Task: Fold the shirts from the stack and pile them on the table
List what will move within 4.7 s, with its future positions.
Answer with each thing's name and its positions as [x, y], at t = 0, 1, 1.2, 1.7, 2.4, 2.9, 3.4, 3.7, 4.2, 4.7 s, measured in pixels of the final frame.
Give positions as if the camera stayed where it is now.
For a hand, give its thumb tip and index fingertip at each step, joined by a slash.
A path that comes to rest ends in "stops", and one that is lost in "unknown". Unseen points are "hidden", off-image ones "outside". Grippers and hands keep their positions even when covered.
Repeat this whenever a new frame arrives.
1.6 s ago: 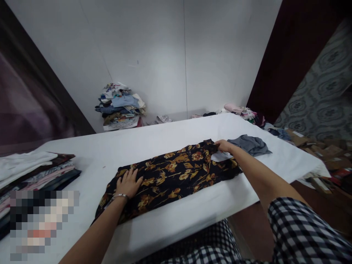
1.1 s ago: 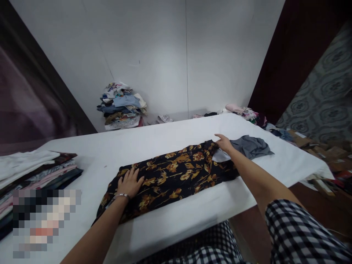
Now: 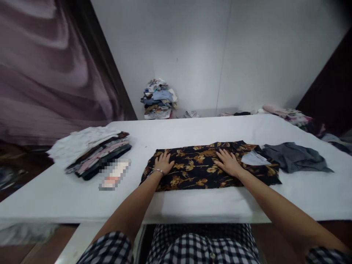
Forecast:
black shirt with gold floral print: [206, 166] [213, 169] [209, 169] [212, 171] [225, 166] [224, 166] [221, 165] [210, 163] [209, 163] [224, 162]
left hand: [174, 161]/[171, 154] [160, 162]/[158, 164] [160, 163]/[157, 166] [171, 157]/[172, 157] [181, 163]/[180, 157] [181, 162]/[175, 157] [180, 161]/[179, 156] [170, 159]/[169, 155] [171, 158]/[169, 153] [197, 148]/[195, 144]
right hand: [217, 160]/[218, 152] [180, 173]/[181, 164] [177, 169]/[179, 159] [183, 162]/[182, 153] [196, 161]/[199, 150] [197, 159]/[198, 146] [186, 165]/[190, 155] [178, 165]/[181, 154] [178, 159]/[181, 150] [206, 148]/[193, 154]

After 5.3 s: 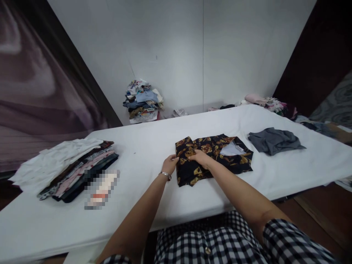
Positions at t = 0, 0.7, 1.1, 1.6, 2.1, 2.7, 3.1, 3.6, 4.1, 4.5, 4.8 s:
left hand: [178, 158]/[177, 155] [180, 158]/[175, 155] [182, 157]/[177, 156] [187, 157]/[183, 157] [186, 154]/[184, 157] [188, 158]/[184, 157] [191, 159]/[185, 156] [189, 163]/[183, 157] [195, 172]/[191, 171] [190, 163]/[188, 165] [189, 164]/[183, 164]
right hand: [188, 158]/[187, 155] [198, 160]/[196, 146] [200, 159]/[197, 147] [198, 160]/[197, 150] [211, 158]/[208, 149] [212, 159]/[214, 149] [207, 170]/[214, 156] [209, 172]/[208, 160] [224, 183]/[212, 175] [213, 165]/[214, 158] [217, 159]/[216, 159]

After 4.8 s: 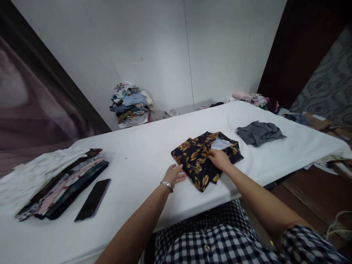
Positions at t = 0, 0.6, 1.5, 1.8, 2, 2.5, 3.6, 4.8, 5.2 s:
black shirt with gold floral print: [206, 157] [208, 157] [205, 159] [204, 158] [203, 157] [196, 113] [196, 160] stops
left hand: [183, 164]/[177, 165] [180, 148]/[178, 146] [195, 143]/[191, 137] [198, 143]/[196, 141] [198, 139]/[196, 140] [177, 115]/[176, 114] [176, 157]/[175, 155] [176, 148]/[177, 150] [180, 149]/[179, 147]
right hand: [209, 156]/[208, 156] [224, 171]/[225, 169] [219, 169]/[222, 169] [212, 163]/[214, 166] [213, 162]/[215, 164] [217, 125]/[218, 125] [214, 155]/[212, 147] [209, 146]/[208, 147] [209, 142]/[210, 139]

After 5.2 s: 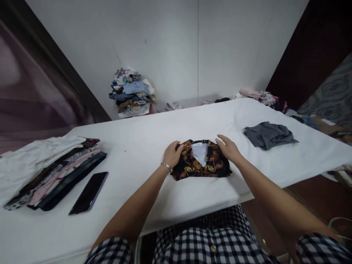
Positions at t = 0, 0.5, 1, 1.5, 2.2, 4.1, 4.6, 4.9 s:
black shirt with gold floral print: [200, 160] [199, 159] [199, 159] [199, 159] [198, 159] [196, 170] [209, 154] [214, 156]
left hand: [183, 146]/[181, 144] [192, 158]/[191, 151] [176, 154]/[175, 154] [184, 149]/[181, 143] [195, 161]/[189, 152] unknown

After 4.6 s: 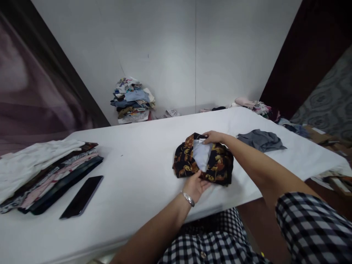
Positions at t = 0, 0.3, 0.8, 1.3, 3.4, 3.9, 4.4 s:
black shirt with gold floral print: [203, 159] [207, 160] [208, 161] [206, 162] [258, 139] [260, 138] [261, 137]
left hand: [201, 172]/[204, 172] [190, 162]/[189, 161] [193, 172]/[195, 169] [189, 177]/[192, 174] unknown
right hand: [204, 144]/[202, 139] [218, 155]/[218, 160] [236, 173]/[234, 162] [227, 181]/[222, 178] [274, 140]/[271, 143] [255, 139]/[260, 135] [252, 135]/[255, 129]

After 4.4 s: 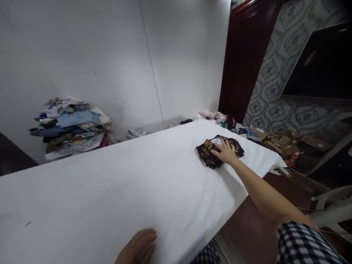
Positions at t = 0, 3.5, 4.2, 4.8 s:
white shirt: hidden hidden [21, 180] [105, 222]

